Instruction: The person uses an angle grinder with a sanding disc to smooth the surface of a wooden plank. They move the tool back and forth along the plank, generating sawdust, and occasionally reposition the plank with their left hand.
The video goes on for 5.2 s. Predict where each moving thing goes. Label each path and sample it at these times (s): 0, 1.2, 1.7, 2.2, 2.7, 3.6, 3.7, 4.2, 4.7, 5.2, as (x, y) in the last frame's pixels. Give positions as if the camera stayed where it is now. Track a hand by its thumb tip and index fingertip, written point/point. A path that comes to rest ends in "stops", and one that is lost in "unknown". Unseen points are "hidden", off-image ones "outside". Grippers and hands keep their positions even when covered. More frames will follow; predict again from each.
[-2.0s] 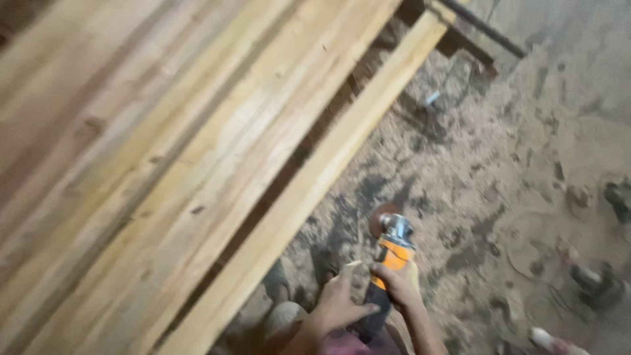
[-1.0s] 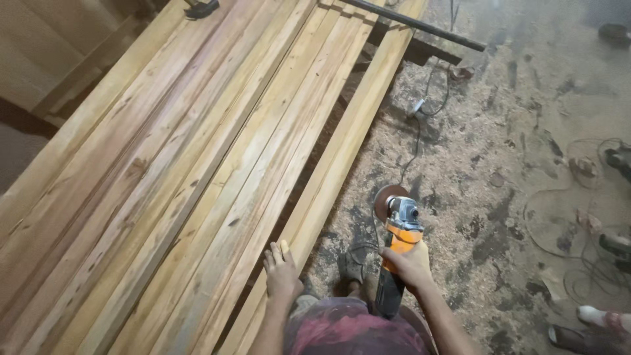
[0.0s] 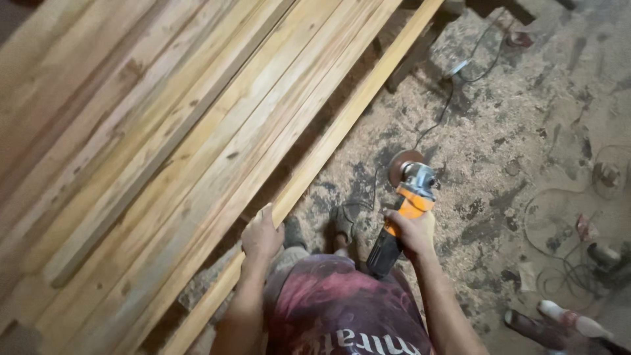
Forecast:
orange and black angle grinder: (408, 208) (362, 195) (281, 281) outside outside (216, 339) (234, 319) (229, 301) outside (278, 261)
long yellow wooden plank: (325, 148) (292, 156) (236, 197) (238, 224) (243, 208) (231, 221) (226, 228) (232, 227) (227, 244) (232, 248)
left hand: (282, 224)/(269, 203) (238, 289)/(210, 277) outside (186, 352)/(177, 330) (190, 341)/(180, 323) (185, 348)/(177, 326) (184, 353)/(167, 333) (181, 354)/(173, 333) outside/(167, 345) (207, 322)/(183, 312)
right hand: (389, 214)/(395, 203) (350, 212)/(349, 197) (279, 303)/(278, 283) outside/(206, 344) outside/(212, 351) outside/(218, 326) (230, 339)/(233, 307) (225, 317)/(222, 293) outside/(218, 342) (271, 279)/(279, 247)

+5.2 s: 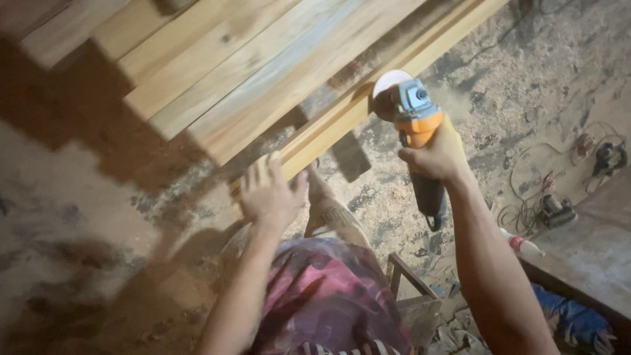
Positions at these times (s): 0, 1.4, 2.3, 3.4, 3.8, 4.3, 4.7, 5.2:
orange and black angle grinder: (419, 132) (322, 204) (386, 141) (384, 141) (445, 112) (517, 53) (573, 28) (491, 61)
long yellow wooden plank: (375, 96) (357, 107) (340, 116) (333, 120) (364, 96) (430, 60) (430, 59) (438, 44)
left hand: (302, 173)/(273, 153) (181, 175)/(212, 168) (307, 169)/(288, 137) (305, 157)/(285, 130) (309, 152)/(293, 126) (378, 104)/(369, 69) (374, 103)/(354, 72) (379, 93)/(372, 66)
right hand: (405, 150)/(422, 118) (316, 225)/(334, 186) (380, 159)/(396, 126) (375, 161)/(397, 135) (433, 130)/(441, 106) (498, 70)/(516, 45) (548, 43)/(564, 25) (479, 72)/(502, 54)

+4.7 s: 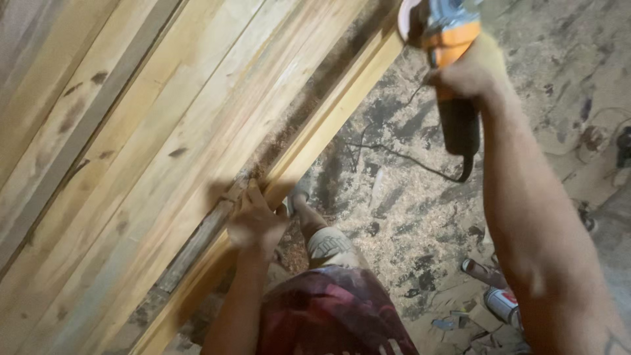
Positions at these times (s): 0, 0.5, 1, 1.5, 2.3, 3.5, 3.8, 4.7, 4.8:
orange and black angle grinder: (450, 51) (353, 143) (354, 161) (434, 63) outside (410, 92) (443, 51) (480, 142) (480, 147)
long yellow wooden plank: (299, 156) (285, 156) (294, 155) (343, 96) (351, 74) (359, 65) (365, 46) stops
left hand: (277, 202)/(247, 182) (269, 201)/(249, 184) (270, 209)/(246, 193) (309, 170)/(281, 139) (306, 166)/(279, 135) (307, 152)/(278, 133) (301, 155)/(275, 130) (312, 143)/(297, 128) (317, 129)/(299, 114)
right hand: (426, 80)/(442, 48) (341, 162)/(365, 127) (351, 178)/(361, 155) (415, 82)/(436, 47) outside (410, 111)/(419, 74) (436, 84)/(449, 42) (461, 147)/(473, 132) (461, 152)/(472, 136)

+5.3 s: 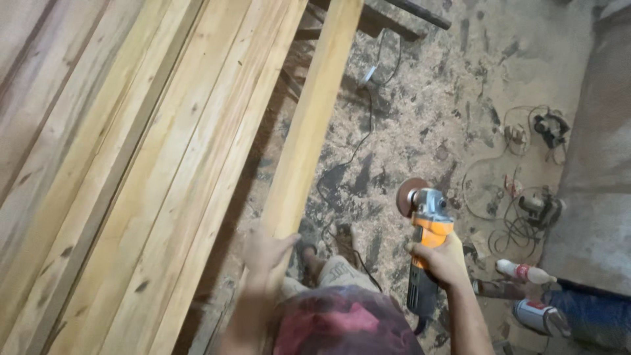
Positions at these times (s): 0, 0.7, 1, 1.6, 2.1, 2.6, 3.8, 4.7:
orange and black angle grinder: (430, 237) (441, 230) (441, 225) (449, 235) (421, 203) (337, 215) outside outside
long yellow wooden plank: (302, 153) (319, 158) (327, 154) (325, 151) (339, 143) (276, 271) (247, 317) (247, 317)
left hand: (297, 233)/(262, 220) (297, 245)/(276, 230) (311, 241)/(282, 234) (299, 256)/(271, 243) (289, 275)/(253, 262) (272, 321)/(242, 328) outside outside
right hand: (412, 246)/(419, 227) (424, 238)/(432, 217) (423, 235)/(435, 215) (430, 242)/(436, 222) (406, 213)/(408, 190) (331, 226)/(324, 202) outside outside

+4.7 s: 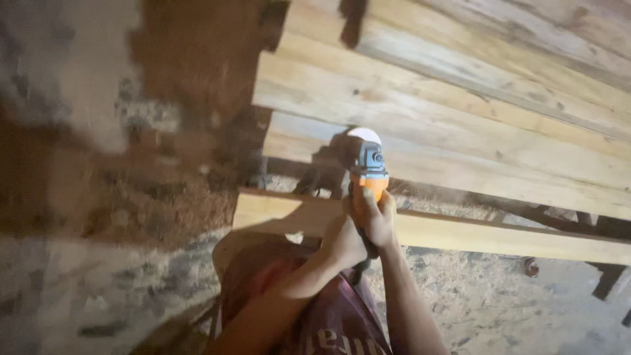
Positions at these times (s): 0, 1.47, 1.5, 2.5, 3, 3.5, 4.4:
orange and black angle grinder: (370, 187) (320, 182) (314, 181) (460, 205) (397, 183) (324, 158) (401, 195)
left hand: (380, 239)/(372, 216) (339, 230)/(326, 201) (336, 229)/(323, 200) (449, 255)/(439, 205) (406, 233)/(393, 187) (347, 207)/(336, 172) (412, 244)/(406, 208)
right hand: (365, 189)/(356, 191) (312, 184)/(311, 179) (306, 184)/(306, 177) (462, 202)/(451, 193) (395, 182)/(392, 179) (319, 162)/(322, 153) (401, 195)/(398, 192)

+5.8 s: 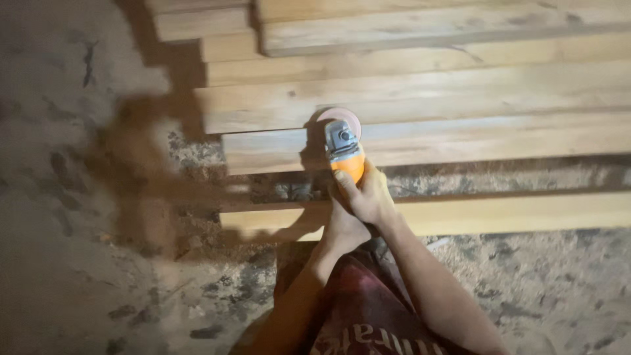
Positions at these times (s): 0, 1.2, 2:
orange and black angle grinder: (347, 167) (442, 191) (486, 181)
left hand: (385, 210)/(364, 175) (456, 246)/(446, 199) (492, 237)/(477, 201)
right hand: (338, 173)/(348, 160) (434, 191)/(431, 183) (482, 179)/(480, 169)

